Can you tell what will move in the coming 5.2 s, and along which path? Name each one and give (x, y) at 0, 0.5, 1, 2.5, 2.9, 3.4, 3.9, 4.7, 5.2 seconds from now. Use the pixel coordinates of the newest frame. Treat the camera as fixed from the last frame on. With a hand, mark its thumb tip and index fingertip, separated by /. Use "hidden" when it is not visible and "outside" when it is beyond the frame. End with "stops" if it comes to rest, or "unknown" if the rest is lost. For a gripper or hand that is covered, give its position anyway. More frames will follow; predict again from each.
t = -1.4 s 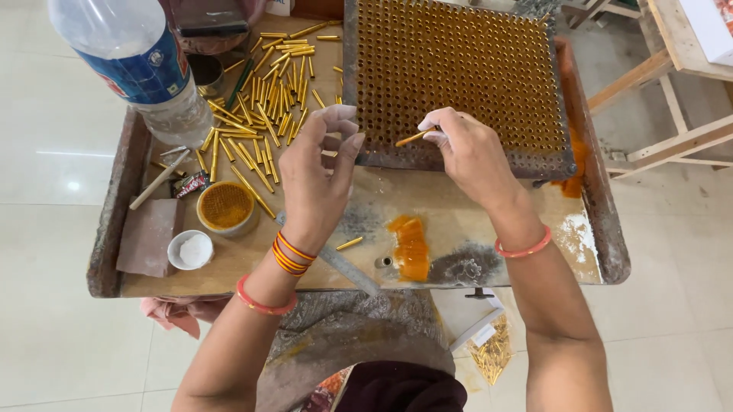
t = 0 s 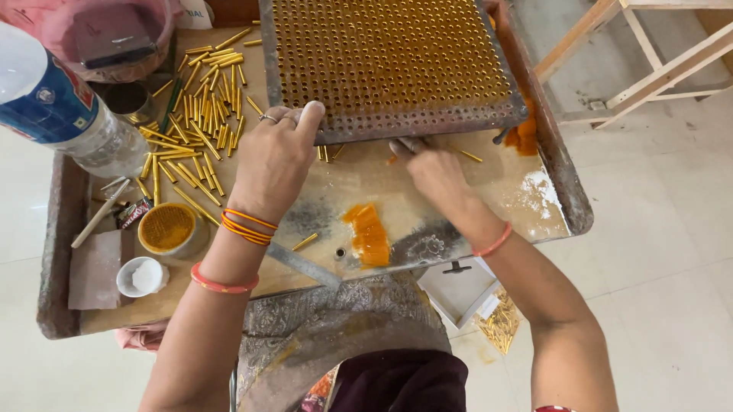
perforated metal rack: (384, 48) (382, 63) (385, 69) stops
gold ferrule with orange bristles: (468, 154) (468, 154) (474, 188) (258, 135) (241, 129) hidden hidden hidden hidden
gold ferrule with orange bristles: hidden (415, 184) hidden (287, 144) (292, 109) (324, 134) (357, 123) hidden hidden
gold ferrule with orange bristles: hidden (419, 196) hidden (254, 140) (256, 103) (288, 129) (291, 119) (357, 120) hidden
gold ferrule with orange bristles: hidden hidden hidden (255, 144) (258, 109) (289, 132) (289, 124) (309, 125) (343, 135)
left hand: (306, 139)/(315, 112) (331, 156)/(327, 129) (426, 200)/(429, 188) (272, 146)/(272, 120) (276, 111)/(264, 83) (303, 136)/(292, 101) (300, 132)/(299, 109) (309, 131)/(303, 122) (327, 147)/(320, 101)
right hand: (413, 163)/(396, 142) (481, 163)/(480, 157) (460, 199)/(468, 192) (357, 117)/(349, 107) (351, 116)/(343, 104) (332, 139)/(321, 121) (370, 117)/(365, 105) (378, 117)/(375, 104) (349, 141)/(343, 128)

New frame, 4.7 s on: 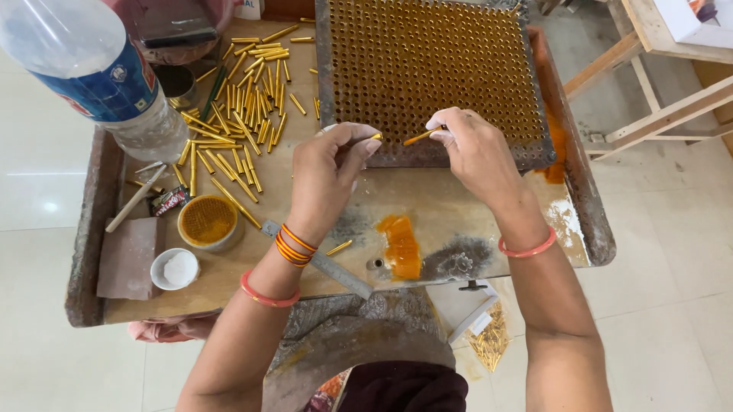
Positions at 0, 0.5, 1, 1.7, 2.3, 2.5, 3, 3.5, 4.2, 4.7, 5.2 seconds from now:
pile of orange bristles: (400, 247) (400, 247) (400, 247) (400, 247) (400, 247) (400, 247) (400, 247) (400, 247) (400, 247) (406, 259) (415, 256)
bunch of gold ferrules: (252, 109) (252, 109) (252, 109) (252, 109) (255, 119) (261, 131) (276, 180) (294, 195) stops
gold ferrule with orange bristles: (374, 137) (406, 151) (428, 141) hidden hidden hidden hidden hidden hidden hidden hidden
left hand: (374, 143)/(368, 133) (391, 161)/(389, 115) (347, 122)/(353, 112) (308, 118)/(310, 99) (298, 127)/(268, 92) (273, 130)/(271, 130) (297, 195)/(298, 182) (399, 308)/(405, 282) (393, 311)/(388, 286) (385, 273)/(386, 223) (402, 268)/(400, 214)
right hand: (436, 135)/(437, 123) (411, 157)/(407, 144) (439, 138)/(442, 128) (472, 237)/(471, 230) (488, 254)/(488, 250) (484, 244)/(484, 242) (475, 237)/(477, 236) (461, 258)/(453, 215) (501, 301)/(530, 271) (419, 301)/(400, 234) (429, 287)/(423, 244)

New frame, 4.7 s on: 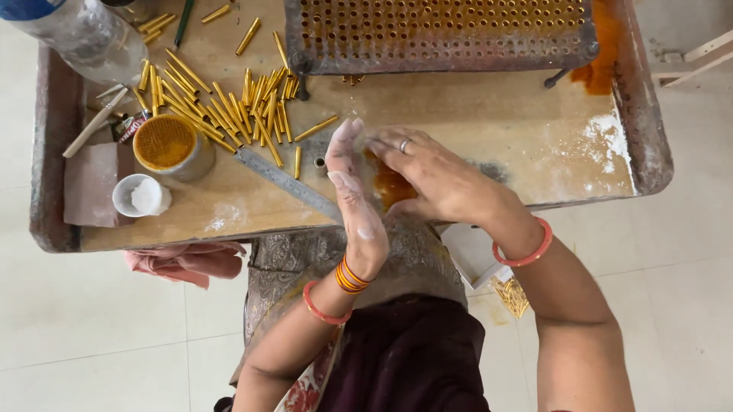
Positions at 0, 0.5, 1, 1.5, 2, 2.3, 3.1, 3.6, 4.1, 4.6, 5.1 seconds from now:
pile of orange bristles: (392, 183) (402, 178) (401, 175) (414, 181) (408, 179) (406, 177) (411, 172) (403, 178) (395, 172) (395, 166) (407, 164)
left hand: (336, 175)/(348, 127) (355, 168)/(365, 118) (357, 167)/(368, 117) (447, 246)/(402, 144) (400, 189)/(393, 142) (399, 187)/(393, 140) (430, 238)/(392, 134) (367, 185)/(371, 122) (363, 225)/(366, 163) (424, 272)/(375, 199) (370, 187)/(373, 176)
right hand: (395, 219)/(371, 144) (406, 205)/(396, 155) (456, 151)/(429, 110) (431, 165)/(411, 113) (448, 224)/(434, 168) (427, 217)/(427, 160) (495, 170)/(531, 129) (401, 227)/(388, 130) (407, 181)/(398, 147) (405, 181)/(399, 144) (411, 194)/(416, 172)

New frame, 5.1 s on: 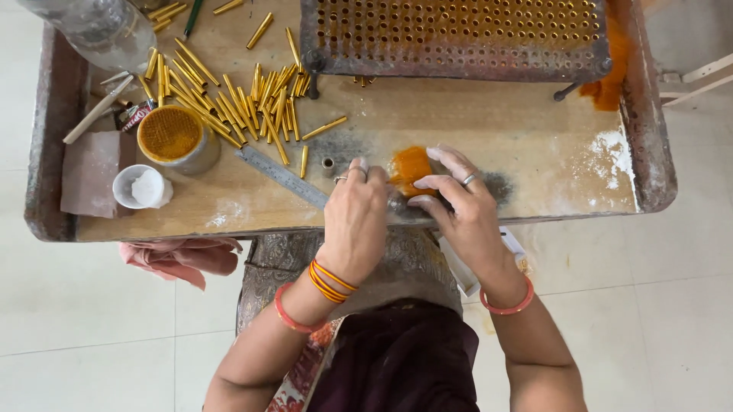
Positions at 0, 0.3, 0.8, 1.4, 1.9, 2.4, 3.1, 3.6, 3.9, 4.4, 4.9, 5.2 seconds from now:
pile of orange bristles: (412, 172) (413, 178) (406, 176) (410, 175) (415, 173) (415, 173) (416, 187) (411, 176) stops
left hand: (374, 192)/(378, 182) (381, 191)/(377, 181) (375, 196)/(376, 184) (381, 208)/(385, 196) (401, 193)/(400, 183) (354, 204)/(356, 140) (371, 169)/(373, 119) (360, 199)/(369, 139) (358, 210)/(365, 146) (359, 203)/(360, 144) (402, 266)/(404, 239) (426, 258)/(415, 210)
right hand: (415, 202)/(422, 180) (413, 207)/(421, 158) (420, 191)/(410, 153) (418, 192)/(411, 148) (516, 195)/(485, 150) (503, 180)/(474, 130) (470, 159)/(443, 111) (410, 207)/(403, 145) (441, 199)/(454, 151) (495, 191)/(475, 141) (418, 212)/(421, 185) (422, 194)/(423, 182)

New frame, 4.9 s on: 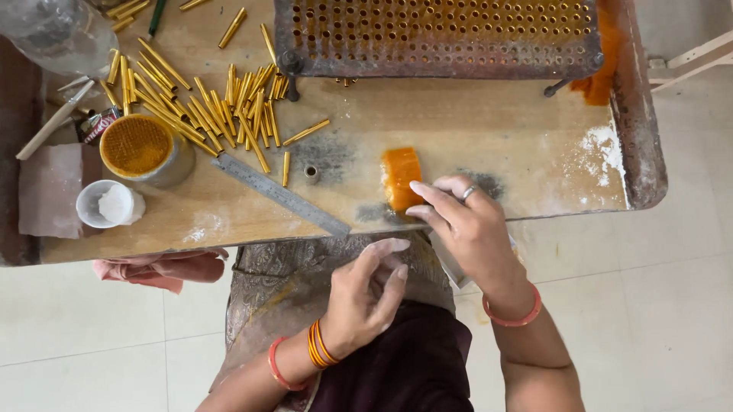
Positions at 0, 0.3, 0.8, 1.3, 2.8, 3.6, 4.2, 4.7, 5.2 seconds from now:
pile of orange bristles: (402, 179) (407, 176) (406, 175) (407, 170) (410, 164) (405, 163) (404, 163) (404, 168) (408, 170)
gold metal ferrule: (286, 168) (286, 168) (286, 168) (286, 168) (410, 261) (420, 243) (419, 247) (419, 261) (392, 267)
left hand: (398, 269)/(399, 241) (422, 260)/(410, 210) (410, 262)/(386, 205) (400, 256)/(358, 199) (403, 269)/(405, 228) (416, 254)/(412, 199) (417, 259)/(412, 203) (415, 272)/(415, 216) (390, 287)/(395, 278)
right hand: (413, 213)/(417, 185) (418, 194)/(419, 182) (417, 195)/(416, 181) (417, 202)/(418, 184) (463, 182)/(471, 178) (422, 185)/(422, 173) (417, 184)/(420, 173) (422, 187)/(424, 177) (430, 187)/(432, 177)

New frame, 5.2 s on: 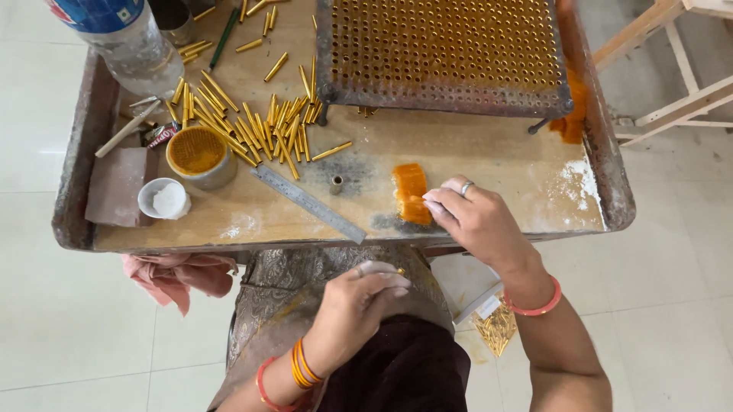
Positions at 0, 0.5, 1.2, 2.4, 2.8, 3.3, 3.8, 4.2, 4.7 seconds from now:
gold metal ferrule: (400, 271) (396, 244) (398, 255) (389, 264) (391, 282) (394, 306) (430, 277) (410, 276) (405, 278)
left hand: (397, 292)/(402, 283) (393, 279)/(396, 255) (388, 272)/(395, 266) (375, 270)/(367, 263) (386, 297)/(395, 307) (407, 289)/(417, 273) (413, 297)/(401, 277) (400, 291)/(403, 273) (401, 290)/(406, 282)
right hand: (430, 206)/(431, 197) (412, 283)/(409, 275) (409, 269)/(410, 268) (385, 268)/(398, 236) (386, 224)/(391, 219) (393, 303)/(396, 298) (436, 275)/(436, 269) (424, 284)/(432, 280) (409, 279)/(410, 274)

